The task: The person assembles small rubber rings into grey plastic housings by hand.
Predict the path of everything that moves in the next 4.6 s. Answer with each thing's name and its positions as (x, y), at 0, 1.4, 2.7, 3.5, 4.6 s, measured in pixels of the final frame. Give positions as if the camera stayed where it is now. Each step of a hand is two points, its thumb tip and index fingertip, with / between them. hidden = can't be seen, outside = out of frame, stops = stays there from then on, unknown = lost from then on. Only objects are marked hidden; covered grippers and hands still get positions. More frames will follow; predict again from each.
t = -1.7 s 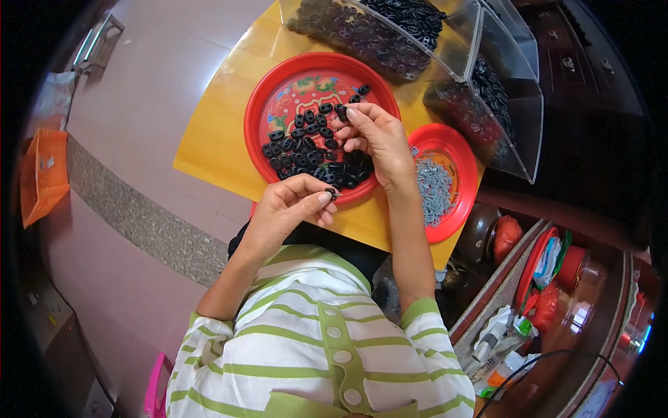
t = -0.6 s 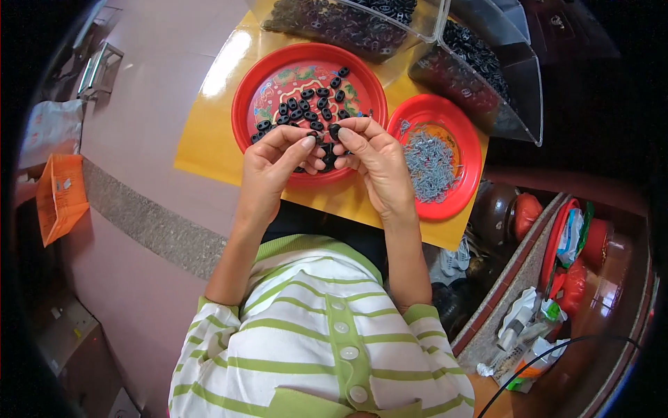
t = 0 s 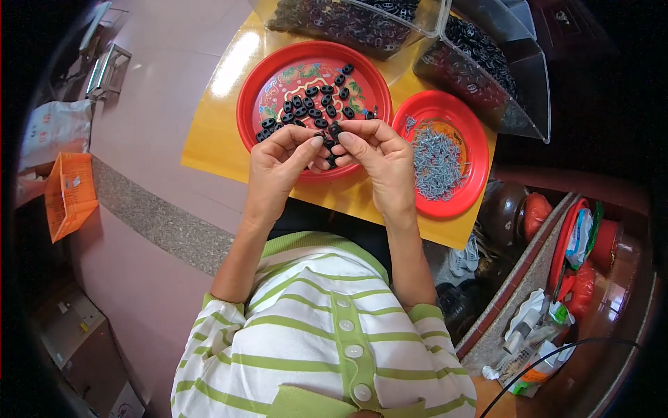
black oval plastic housing: (335, 132) (337, 132) (358, 157) hidden hidden
left hand: (315, 139)/(320, 138) (325, 134)/(333, 138) (345, 158)/(355, 144) (328, 128)/(334, 119) (326, 152)/(335, 146)
right hand: (348, 136)/(343, 123) (342, 139)/(342, 125) (361, 166)/(361, 153) (453, 122)/(454, 117) (435, 118)/(441, 117)

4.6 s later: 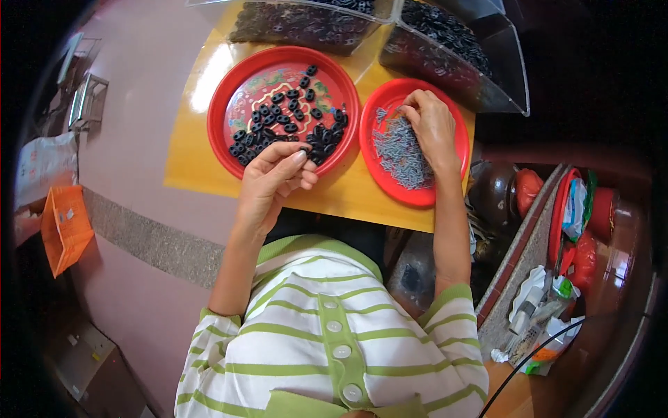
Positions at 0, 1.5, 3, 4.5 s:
small black plastic insert: (306, 152) (317, 163) (317, 163) (318, 180)
tiny grey metal spring: hidden (330, 160) (322, 163) (324, 182)
left hand: (296, 156)/(305, 149) (309, 165)/(320, 156) (311, 164)/(318, 162) (312, 185)/(316, 178)
right hand: (408, 107)/(414, 105) (342, 158)/(339, 149) (329, 162)/(326, 158) (303, 139)/(303, 134)

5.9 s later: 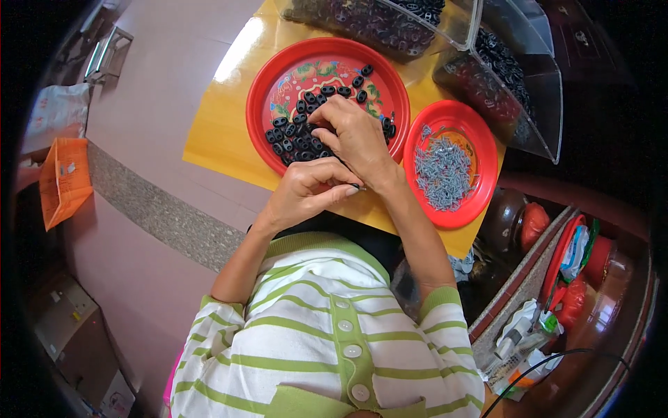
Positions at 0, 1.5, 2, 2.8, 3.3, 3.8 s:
small black plastic insert: (356, 186) (376, 151) (375, 147) (380, 149) hidden hidden
black oval plastic housing: hidden (393, 147) (390, 146) (387, 147) (387, 149) (388, 166)
left hand: (350, 191)/(355, 183) (376, 154)/(377, 149) (371, 150)/(375, 142) (376, 150)/(383, 146) (368, 147)/(373, 140) (379, 169)/(387, 152)
right hand: (319, 131)/(319, 120) (404, 158)/(400, 142) (399, 155)/(396, 144) (397, 155)/(395, 147) (385, 163)/(400, 146) (385, 180)/(393, 164)

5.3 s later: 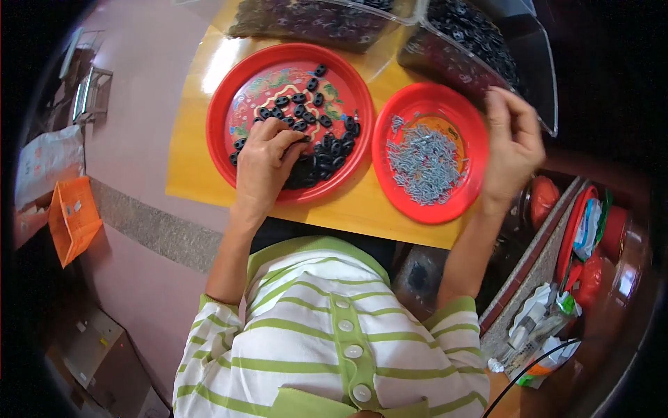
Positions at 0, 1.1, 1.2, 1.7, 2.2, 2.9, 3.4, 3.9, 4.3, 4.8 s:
small black plastic insert: hidden (321, 164) (323, 166) (329, 172) (328, 164) (329, 167) (327, 164) (328, 166) (329, 162) (305, 160)
tiny grey metal spring: hidden hidden hidden (419, 117) (344, 163) (336, 171) (332, 168) (333, 167) hidden hidden
left hand: (302, 145)/(299, 136) (313, 169)/(319, 163) (315, 171)/(320, 165) (320, 176)/(324, 171) (320, 168)/(330, 161) (322, 171)/(329, 166) (323, 170)/(331, 166) (318, 170)/(329, 160) (324, 168)/(333, 161) (298, 164)/(306, 157)
right hand: (493, 98)/(496, 92) (419, 114)/(426, 110) (422, 115)/(427, 110) (426, 119)/(428, 114) (358, 166)/(355, 158) (350, 170)/(346, 162) (344, 171)/(341, 167) (345, 167)/(349, 162) (339, 166)/(340, 164) (332, 124)/(341, 114)

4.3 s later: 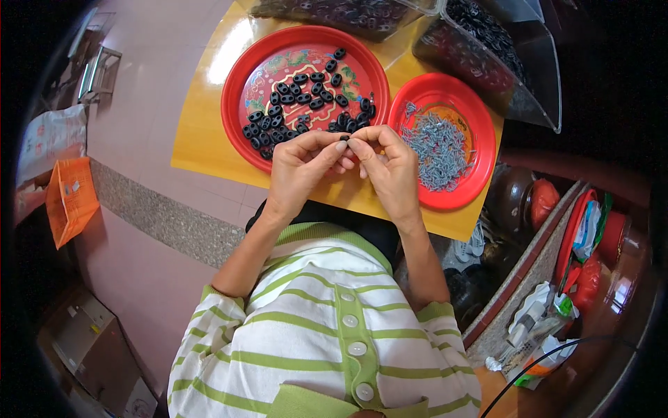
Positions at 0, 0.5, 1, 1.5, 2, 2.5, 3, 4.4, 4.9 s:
small black plastic insert: (344, 139) (320, 135) (321, 135) (323, 130) (332, 143) (336, 147) (339, 144) (347, 145) (349, 147)
tiny grey metal spring: hidden hidden hidden (332, 130) (342, 144) (346, 148) (349, 146) hidden hidden
black oval plastic housing: hidden (342, 101) (339, 105) (344, 126) (353, 138) (357, 142) (362, 140) (367, 150) (360, 150)
left hand: (339, 144)/(348, 139) (314, 138)/(321, 132) (314, 138)/(322, 133) (314, 134)/(325, 124) (325, 146)/(334, 138) (329, 148)/(339, 140) (333, 146)/(345, 137) (341, 148)/(348, 144) (343, 151)/(348, 148)
right hand: (354, 142)/(355, 142) (348, 105)/(357, 96) (346, 109)/(351, 99) (355, 135)/(358, 125) (360, 149)/(363, 135) (366, 151)/(365, 134) (367, 148)/(366, 132) (372, 160)/(373, 138) (369, 159)/(369, 140)

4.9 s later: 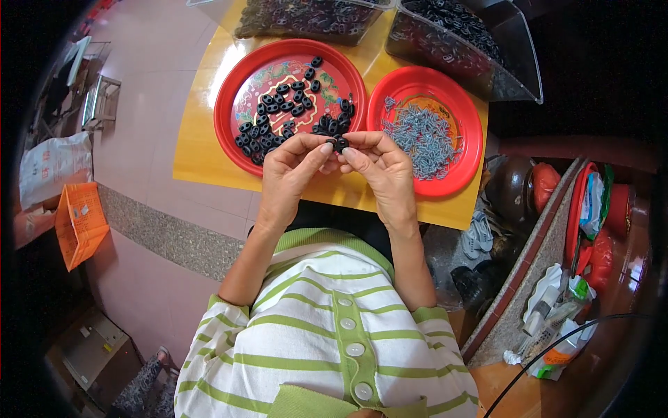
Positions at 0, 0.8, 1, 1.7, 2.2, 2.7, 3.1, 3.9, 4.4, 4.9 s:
black oval plastic housing: (341, 144) (337, 139) (327, 135) (339, 146) (338, 161) (495, 34) hidden hidden hidden hidden
small black plastic insert: hidden hidden hidden hidden hidden hidden hidden hidden (331, 138) (362, 170)
left hand: (326, 147)/(331, 144) (327, 146)/(336, 143) (312, 137)/(319, 140) (329, 153)/(337, 133) (329, 164)/(332, 154) (316, 125)/(316, 112) (314, 129)/(311, 116) (322, 127)/(322, 115) (328, 140)/(324, 135) (360, 177)/(359, 167)
right hand: (351, 151)/(349, 134) (347, 145)/(342, 132) (331, 150)/(333, 129) (340, 160)/(345, 144) (336, 172)/(339, 160) (491, 40)/(502, 23) (472, 72)/(472, 63) (404, 101)/(409, 100) (402, 103)/(409, 101) (409, 106)/(414, 105)

